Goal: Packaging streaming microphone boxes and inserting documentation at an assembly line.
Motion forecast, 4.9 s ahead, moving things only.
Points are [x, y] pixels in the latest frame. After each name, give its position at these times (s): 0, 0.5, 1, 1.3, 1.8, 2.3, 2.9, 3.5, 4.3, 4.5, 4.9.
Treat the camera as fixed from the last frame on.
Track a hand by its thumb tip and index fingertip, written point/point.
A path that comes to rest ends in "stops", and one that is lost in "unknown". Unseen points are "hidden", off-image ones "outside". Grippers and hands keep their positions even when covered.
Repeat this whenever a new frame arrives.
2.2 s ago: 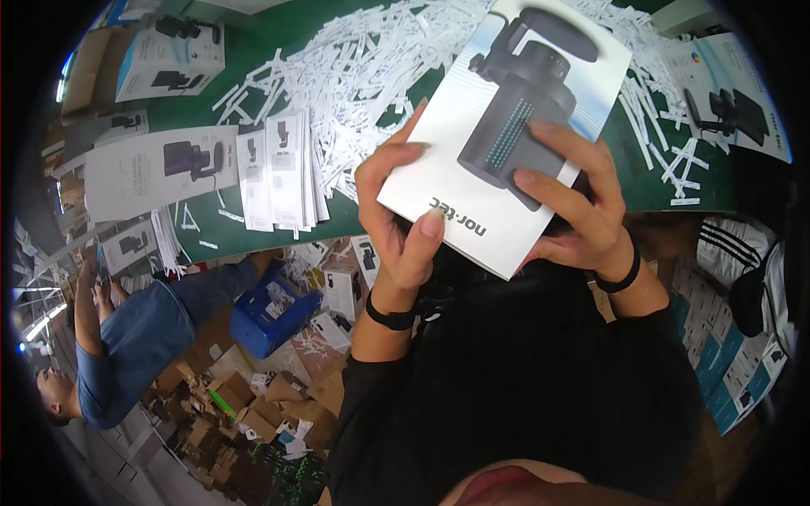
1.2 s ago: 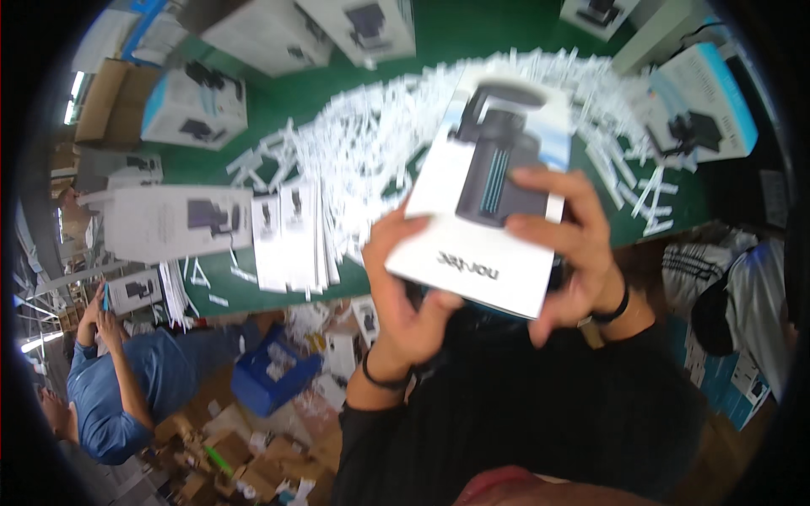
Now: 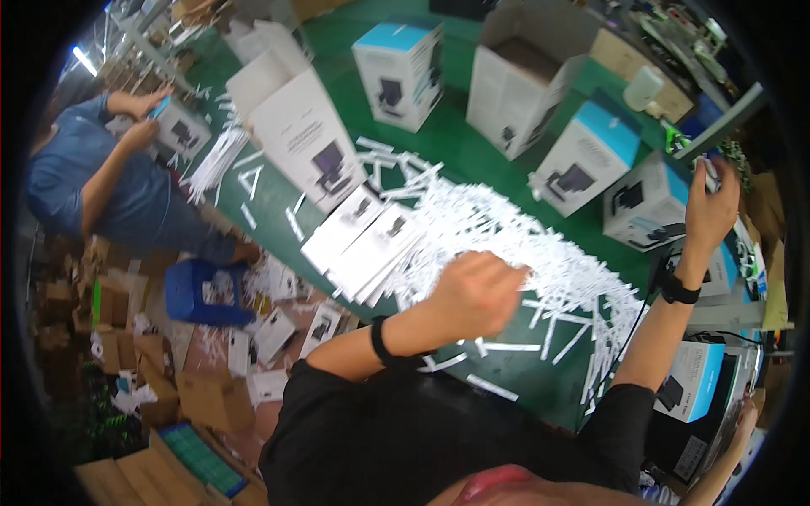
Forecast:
white and blue microphone box: [649, 202] [672, 221] stops
white and blue microphone box: [523, 86] [523, 97] [542, 120] [540, 122] [551, 135] [555, 127] [560, 146] [579, 151] [589, 159] [593, 160] [600, 164]
folded white instruction leaflet: hidden [371, 231] [470, 41] [503, 58] hidden hidden hidden hidden hidden hidden hidden
left hand: [513, 291]/[523, 261] [393, 263]/[383, 246] [485, 42]/[471, 33] [496, 79]/[487, 54] [535, 85]/[531, 46] [554, 163]/[570, 126] [566, 173]/[577, 138] [572, 176]/[591, 146] [591, 201]/[605, 165] [595, 205]/[608, 168] [599, 209]/[613, 173]
right hand: [693, 160]/[708, 157] [540, 100]/[536, 95] [546, 139]/[540, 134] [548, 156]/[545, 148] [572, 153]/[590, 111] [576, 170]/[584, 140] [554, 312]/[567, 284] [582, 284]/[583, 257] [633, 175]/[639, 181] [635, 179]/[642, 186] [639, 186]/[647, 192]

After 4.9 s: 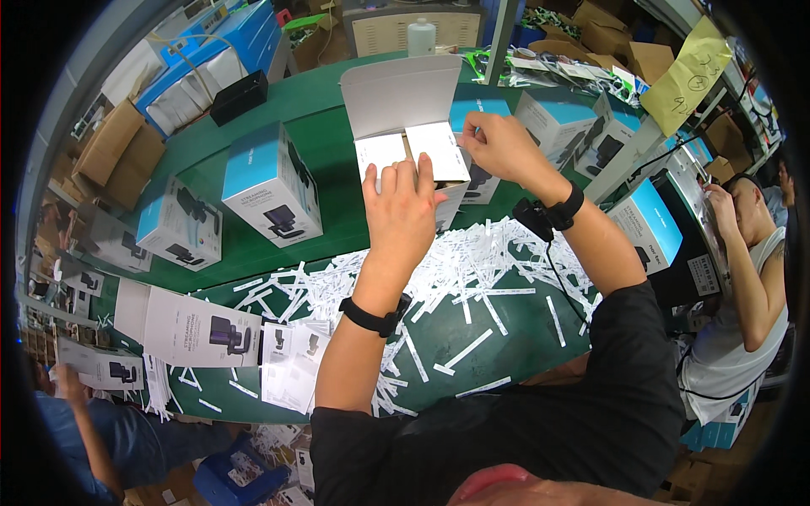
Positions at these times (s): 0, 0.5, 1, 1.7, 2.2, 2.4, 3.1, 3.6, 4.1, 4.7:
white and blue microphone box: [411, 158] [416, 164] [401, 169] [430, 146] [451, 161] [454, 160] [463, 155] [471, 158] [477, 159] [486, 157]
white tape backing strip: [368, 157] [401, 134] hidden hidden hidden hidden hidden hidden hidden hidden
left hand: [440, 195]/[426, 157] [452, 196]/[443, 165] [460, 192]/[455, 169] [465, 168]/[459, 148] [440, 156]/[406, 117] [438, 164]/[421, 134] [450, 162]/[436, 135] [462, 158]/[446, 129] [474, 159]/[456, 130] [484, 160]/[467, 131]
right hand: [460, 142]/[472, 139] [411, 140]/[426, 138] [395, 155]/[409, 146] [468, 74]/[464, 56] [473, 115]/[471, 124] [460, 149]/[451, 135] [479, 151]/[472, 134] [486, 149]/[480, 131] [492, 150]/[486, 133] [504, 152]/[498, 139]

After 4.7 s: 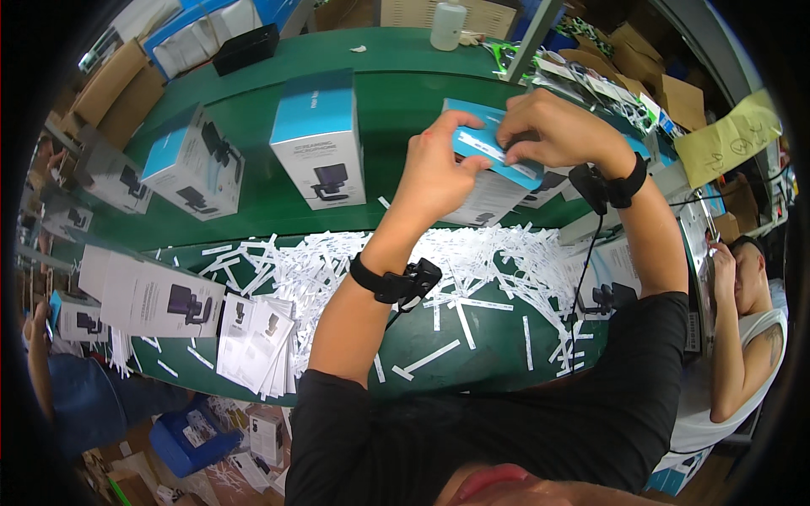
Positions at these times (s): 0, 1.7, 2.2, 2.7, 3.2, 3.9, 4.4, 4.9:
white and blue microphone box: [491, 164] [479, 150] [523, 156] [522, 168] [517, 195] [576, 189] stops
white and blue microphone box: [157, 296] [157, 296] [157, 296] [157, 296] [157, 296] [310, 203] [480, 242] [363, 269]
folded white instruction leaflet: hidden hidden hidden hidden hidden [223, 394] [242, 343] [213, 314]
left hand: [488, 163]/[475, 127] [509, 183]/[515, 153] [498, 177]/[512, 162] [510, 158]/[520, 144] [206, 347]/[179, 346] [376, 279]/[355, 276] [301, 333]/[277, 317] [210, 339]/[202, 331]
right hand: [512, 159]/[509, 143] [545, 184]/[555, 156] [530, 179]/[531, 165] [538, 163]/[540, 149] [549, 193]/[576, 159] [391, 314]/[413, 207] [478, 327]/[479, 293] [432, 357]/[447, 250]

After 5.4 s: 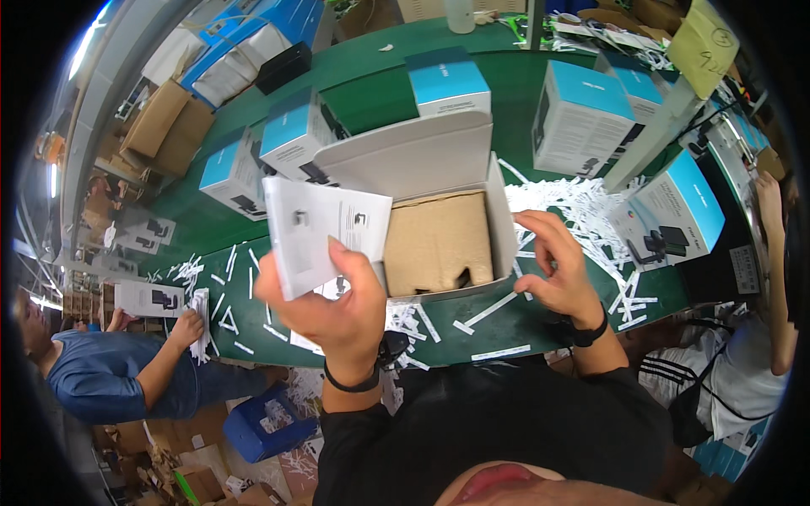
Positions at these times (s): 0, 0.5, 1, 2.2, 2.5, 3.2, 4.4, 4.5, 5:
white and blue microphone box: [430, 228] [431, 238] [442, 228] [442, 229] [446, 231] [437, 231] [427, 233] [424, 235] [417, 237]
small utility knife: hidden hidden hidden [539, 217] [539, 223] [476, 218] [429, 229] [423, 244] [424, 237]
white tape backing strip: hidden hidden hidden [379, 243] [379, 243] [379, 243] [372, 225] [368, 245] [366, 240]
left hand: [334, 246]/[287, 235] [398, 264]/[353, 228] [467, 300]/[457, 248] [459, 296]/[460, 253] [463, 297]/[458, 255] [471, 282]/[465, 251] [473, 287]/[473, 270] stops
right hand: [505, 290]/[516, 218] [509, 304]/[517, 216] [532, 271]/[491, 229] [519, 210]/[533, 211] [518, 217]/[535, 220] [447, 223]/[477, 221] [405, 233]/[429, 229] [398, 243]/[424, 241] [397, 245]/[420, 235]

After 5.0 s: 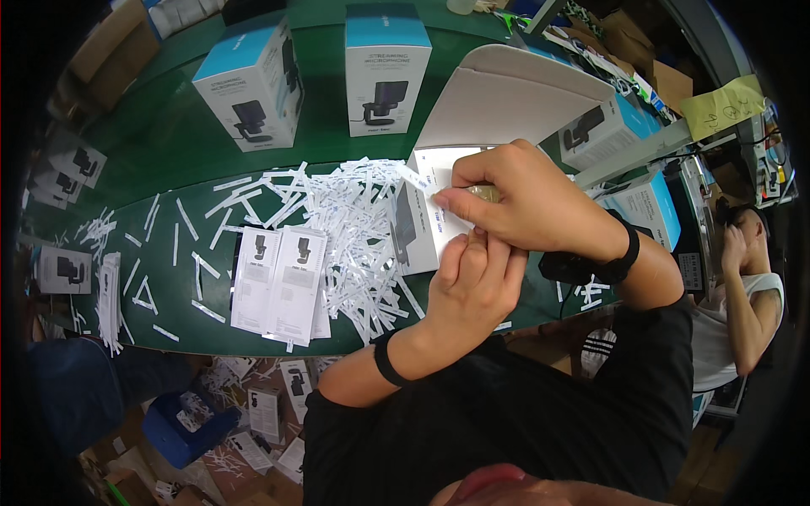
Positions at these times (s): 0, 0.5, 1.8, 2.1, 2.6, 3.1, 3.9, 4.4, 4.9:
white and blue microphone box: [466, 192] [458, 189] [471, 203] [452, 180] [467, 203] [463, 204] [451, 195] [446, 216] [433, 199]
small utility knife: [476, 194] [497, 124] [296, 134] [545, 9] [546, 190] [520, 228] [557, 251] [553, 279] [546, 256]
white tape backing strip: [420, 182] [431, 86] [269, 123] hidden hidden hidden hidden hidden hidden
left hand: [502, 257]/[506, 240] [489, 253]/[504, 228] [502, 252]/[510, 218] [495, 248]/[495, 211] [474, 242]/[442, 183] [485, 250]/[448, 191] [467, 250]/[453, 196] [460, 274]/[450, 240] [451, 245]/[439, 240]
right hand: [446, 197]/[464, 191] [445, 165]/[470, 148] [330, 139]/[303, 110] [525, 50]/[514, 8] [557, 215]/[553, 194] [531, 234]/[544, 214] [518, 247]/[520, 197] [510, 276]/[516, 241] [495, 243]/[509, 219]

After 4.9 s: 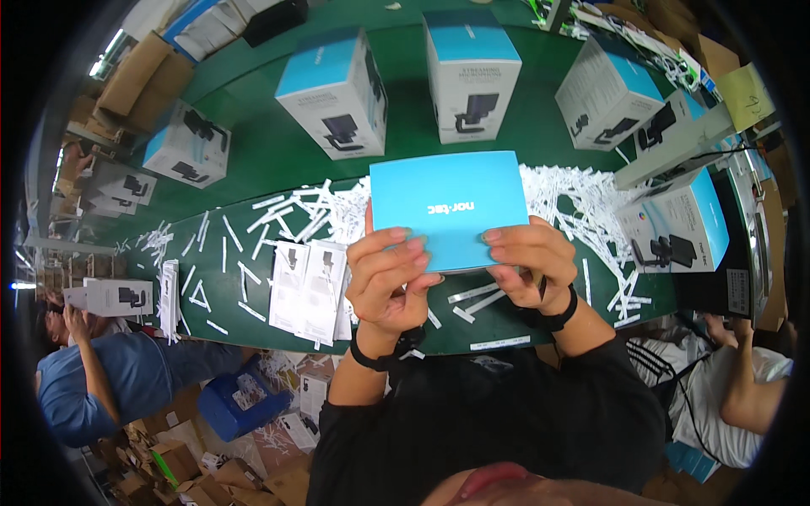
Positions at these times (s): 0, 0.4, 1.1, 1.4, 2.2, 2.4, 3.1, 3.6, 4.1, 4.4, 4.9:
white and blue microphone box: [449, 213] [503, 201] [575, 90] [579, 90] [591, 93] stops
white and blue microphone box: hidden hidden [345, 379] [345, 379] [272, 424] [295, 464] [503, 196] [495, 216] [510, 228] [509, 232] [515, 230]
folded white instruction leaflet: hidden hidden [311, 280] [311, 280] [311, 280] [311, 280] [309, 273] [221, 356] hidden hidden hidden
small utility knife: [542, 283] hidden hidden hidden [369, 421] [364, 429] [506, 349] [583, 286] [619, 307] hidden hidden
left hand: [440, 270]/[426, 266] [429, 275]/[423, 276] [368, 396]/[363, 393] [383, 400]/[385, 401] [274, 445]/[275, 451] [300, 488]/[278, 489] [336, 300]/[324, 287] [244, 375]/[199, 330] [452, 232]/[396, 191] [455, 261]/[436, 204] [467, 293]/[475, 228]
right hand: [487, 268]/[498, 244] [530, 261]/[548, 174] [585, 52]/[620, 33] [425, 250]/[404, 238] [378, 427]/[321, 393] [371, 434]/[317, 378] [529, 287]/[551, 206] [542, 319]/[580, 218] [570, 321]/[619, 243] [549, 302]/[589, 245] [518, 322]/[537, 258]

